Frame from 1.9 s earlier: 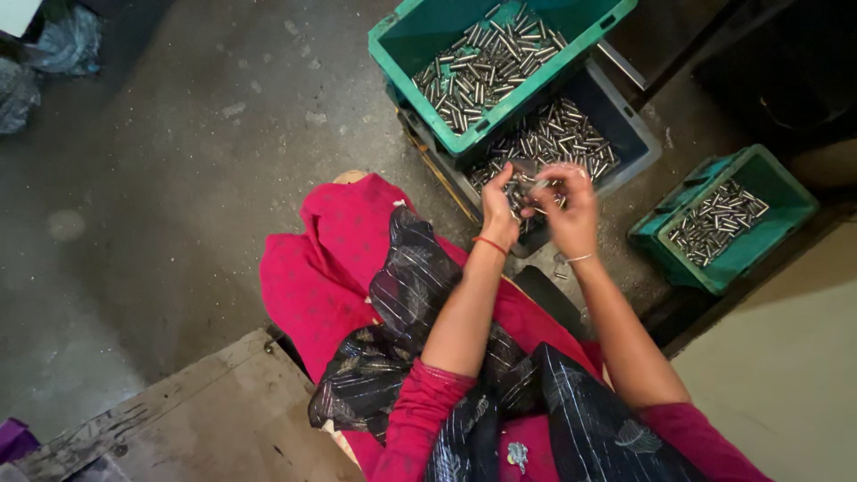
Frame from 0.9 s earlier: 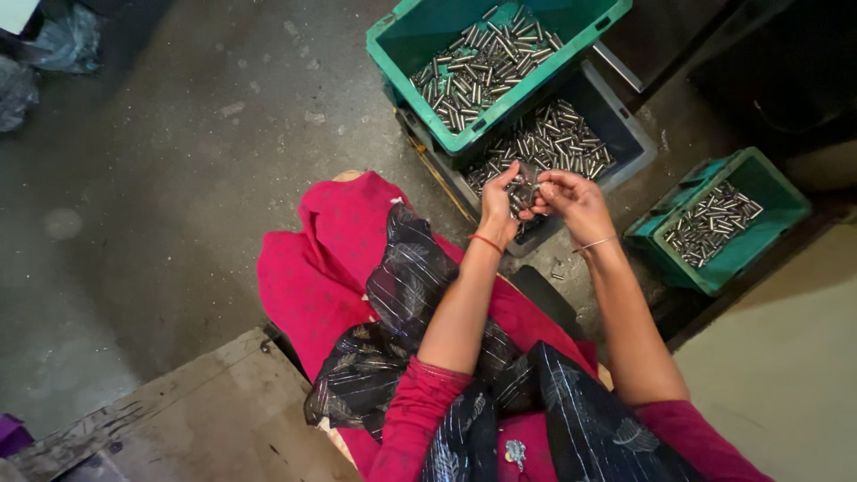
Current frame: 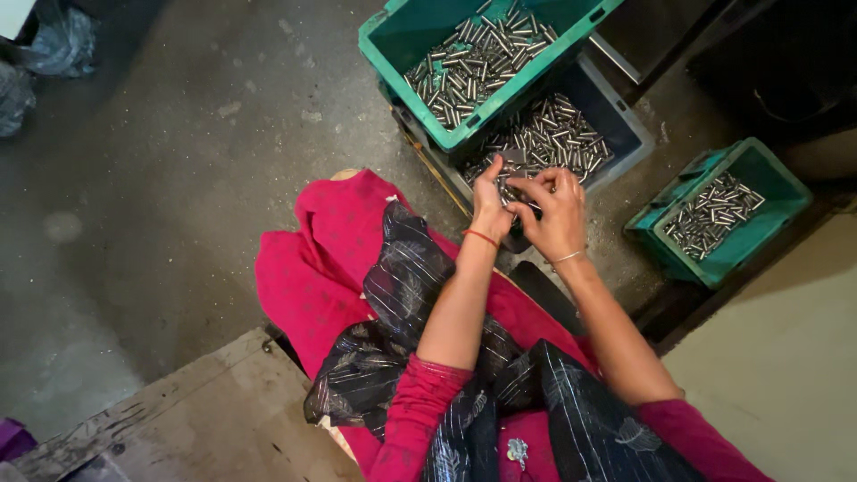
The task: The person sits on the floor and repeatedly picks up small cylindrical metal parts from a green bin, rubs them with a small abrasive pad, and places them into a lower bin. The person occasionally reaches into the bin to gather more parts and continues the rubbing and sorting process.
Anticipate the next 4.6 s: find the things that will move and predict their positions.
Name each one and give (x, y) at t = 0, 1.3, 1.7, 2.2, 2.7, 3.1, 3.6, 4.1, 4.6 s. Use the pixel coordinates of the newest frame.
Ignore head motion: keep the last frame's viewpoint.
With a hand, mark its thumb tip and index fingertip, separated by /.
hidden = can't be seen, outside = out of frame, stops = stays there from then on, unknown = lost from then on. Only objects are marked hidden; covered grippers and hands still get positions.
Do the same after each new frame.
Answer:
flat grey notched metal plate: (513, 165) (534, 177) (530, 183) (542, 183) (496, 160) (498, 168) (519, 175) stops
left hand: (497, 156)/(512, 167) (520, 163)/(530, 168) (518, 163)/(524, 183) (528, 163)/(528, 185) (476, 148)/(490, 161) (479, 153)/(494, 164) (505, 155)/(513, 173) (511, 163)/(517, 185) (506, 158)/(510, 178)
right hand: (511, 206)/(515, 182) (549, 188)/(553, 181) (536, 192)/(540, 178) (523, 198)/(536, 196) (515, 201)/(527, 187) (528, 193)/(524, 183) (533, 181)/(531, 177) (512, 201)/(527, 191) (542, 180)/(574, 198)

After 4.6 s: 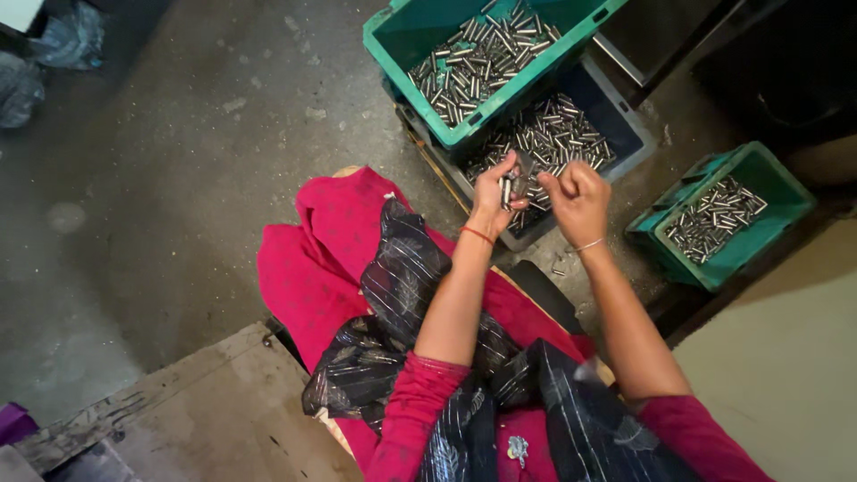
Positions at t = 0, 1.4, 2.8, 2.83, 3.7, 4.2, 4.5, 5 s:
flat grey notched metal plate: (524, 170) (503, 152) (538, 143) (539, 142) (558, 178) (555, 194) (555, 193) (555, 183)
handful of steel pins: (508, 190) (499, 176) (531, 161) (531, 162) (541, 204) (532, 213) (533, 211) (535, 202)
small steel pin: (558, 273) (558, 273) hidden hidden (588, 199) hidden hidden hidden
left hand: (508, 154)/(511, 174) (488, 144)/(499, 157) (523, 128)/(531, 144) (522, 130)/(530, 144) (544, 157)/(550, 182) (544, 173)/(541, 194) (543, 170)/(540, 195) (542, 159)/(541, 183)
right hand: (543, 176)/(575, 194) (577, 274)/(586, 272) (561, 234)/(557, 228) (570, 232)/(566, 225) (575, 202)/(572, 187) (559, 206)/(561, 198) (568, 194)/(565, 216) (572, 189)/(574, 209)

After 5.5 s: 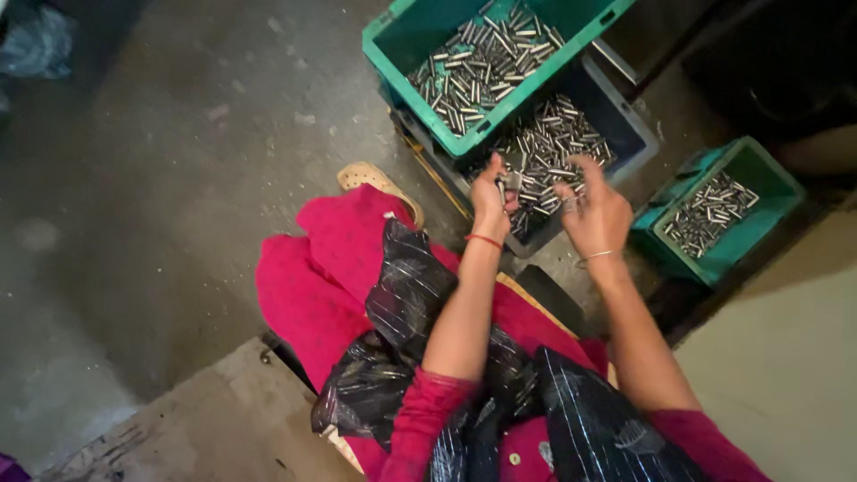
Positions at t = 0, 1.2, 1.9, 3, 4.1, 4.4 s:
flat grey notched metal plate: (510, 178) (512, 172) (512, 180) (510, 156) (538, 182) (542, 184)
handful of steel pins: (502, 191) (501, 190) hidden (514, 193) (522, 203) (524, 202)
left hand: (493, 157)/(500, 176) (496, 157)/(502, 176) (490, 167)/(506, 176) (495, 162)/(505, 170) (523, 158)/(531, 178) (525, 162)/(534, 177)
right hand: (564, 194)/(576, 174) (550, 206)/(559, 191) (530, 209)/(539, 155) (523, 207)/(532, 189) (549, 193)/(549, 184) (550, 193)/(546, 185)

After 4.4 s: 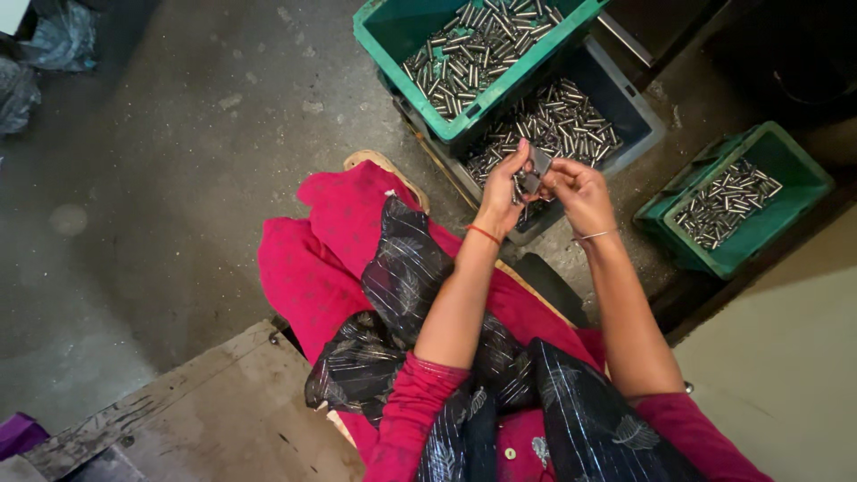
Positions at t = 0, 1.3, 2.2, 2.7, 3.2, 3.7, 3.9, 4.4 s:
flat grey notched metal plate: (537, 167) (527, 158) (519, 159) (525, 160) (502, 146) (513, 157) (513, 156) (523, 157)
handful of steel pins: (518, 186) (515, 186) (512, 184) (513, 185) (503, 173) (509, 181) stops
left hand: (519, 145)/(529, 160) (510, 139)/(521, 158) (503, 140)/(538, 149) (508, 143)/(533, 154) (486, 134)/(512, 139) (500, 140)/(516, 157) (499, 140)/(513, 156) (506, 141)/(535, 146)
right hand: (544, 176)/(540, 169) (552, 162)/(540, 159) (529, 183)/(537, 163) (538, 179)/(542, 168) (553, 185)/(562, 160) (526, 188)/(529, 172) (524, 189)/(533, 175) (543, 167)/(539, 160)

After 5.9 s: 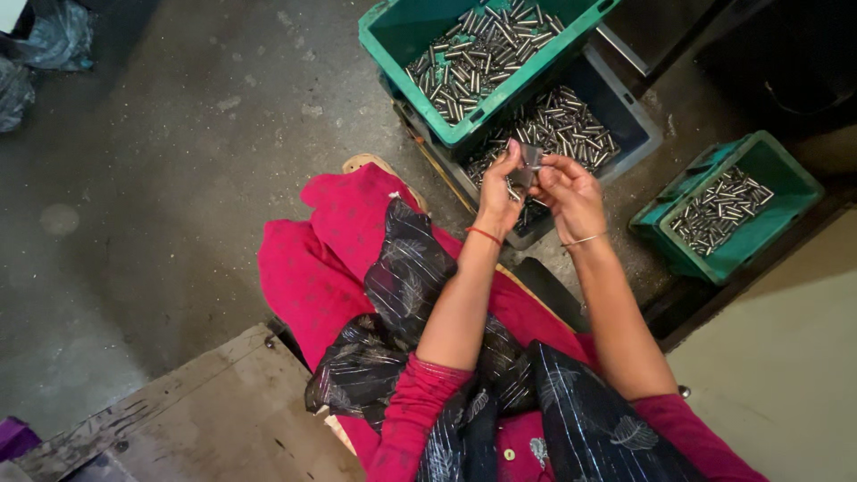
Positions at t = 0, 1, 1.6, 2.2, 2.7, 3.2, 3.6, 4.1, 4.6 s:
flat grey notched metal plate: (528, 163) (523, 163) (529, 169) (515, 154) (536, 169) (531, 157) (522, 156) (537, 168) (539, 144)
left hand: (510, 143)/(528, 151) (505, 139)/(512, 155) (509, 142)/(528, 154) (495, 143)/(531, 150) (519, 146)/(530, 156) (515, 142)/(546, 145) (509, 142)/(528, 143) (526, 146)/(540, 157) (530, 143)/(520, 140)
right hand: (545, 172)/(545, 161) (537, 173)/(539, 163) (549, 181)/(550, 172) (523, 187)/(531, 177) (542, 175)/(543, 164) (519, 194)/(534, 168) (562, 166)/(558, 158) (550, 176)/(548, 164) (545, 51)/(537, 42)

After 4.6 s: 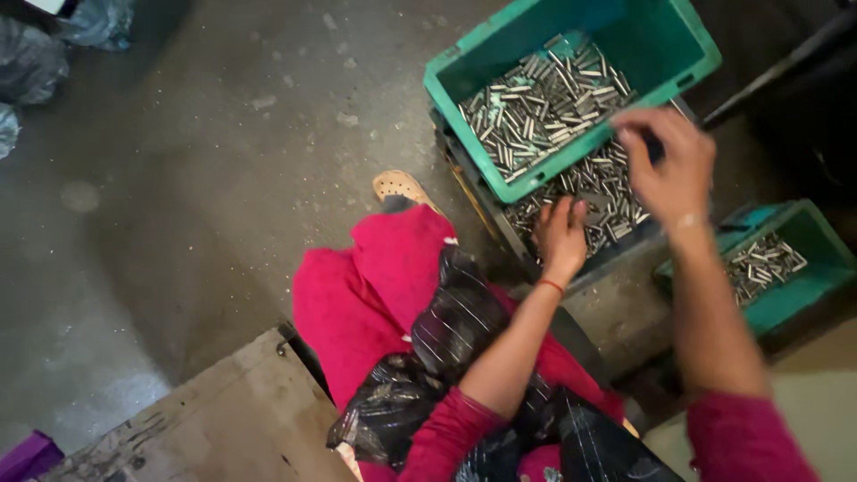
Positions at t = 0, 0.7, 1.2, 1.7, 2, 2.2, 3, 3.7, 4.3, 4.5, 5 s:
flat grey notched metal plate: (591, 208) (589, 200) (591, 203) (596, 202) (596, 203) (596, 204) hidden hidden (580, 225) (567, 217) (590, 206)
handful of steel pins: hidden hidden hidden hidden hidden hidden (536, 90) (551, 78) (550, 68) (607, 144) (581, 248)
left hand: (582, 206)/(569, 199) (576, 194)/(583, 201) (578, 193)/(586, 199) (583, 196)/(589, 202) (581, 196)/(589, 198) (581, 198)/(593, 201) (614, 242)/(622, 246) (619, 248)/(630, 251) (568, 216)/(578, 212) (555, 213)/(564, 207) (560, 209)/(589, 213)
right hand: (630, 138)/(624, 128) (527, 68)/(512, 59) (572, 110)/(579, 42) (580, 90)/(610, 53) (531, 107)/(573, 58) (515, 109)/(561, 64) (496, 79)/(538, 47) (532, 54)/(547, 56) (555, 25)/(545, 47) (617, 104)/(605, 127) (592, 255)/(584, 251)

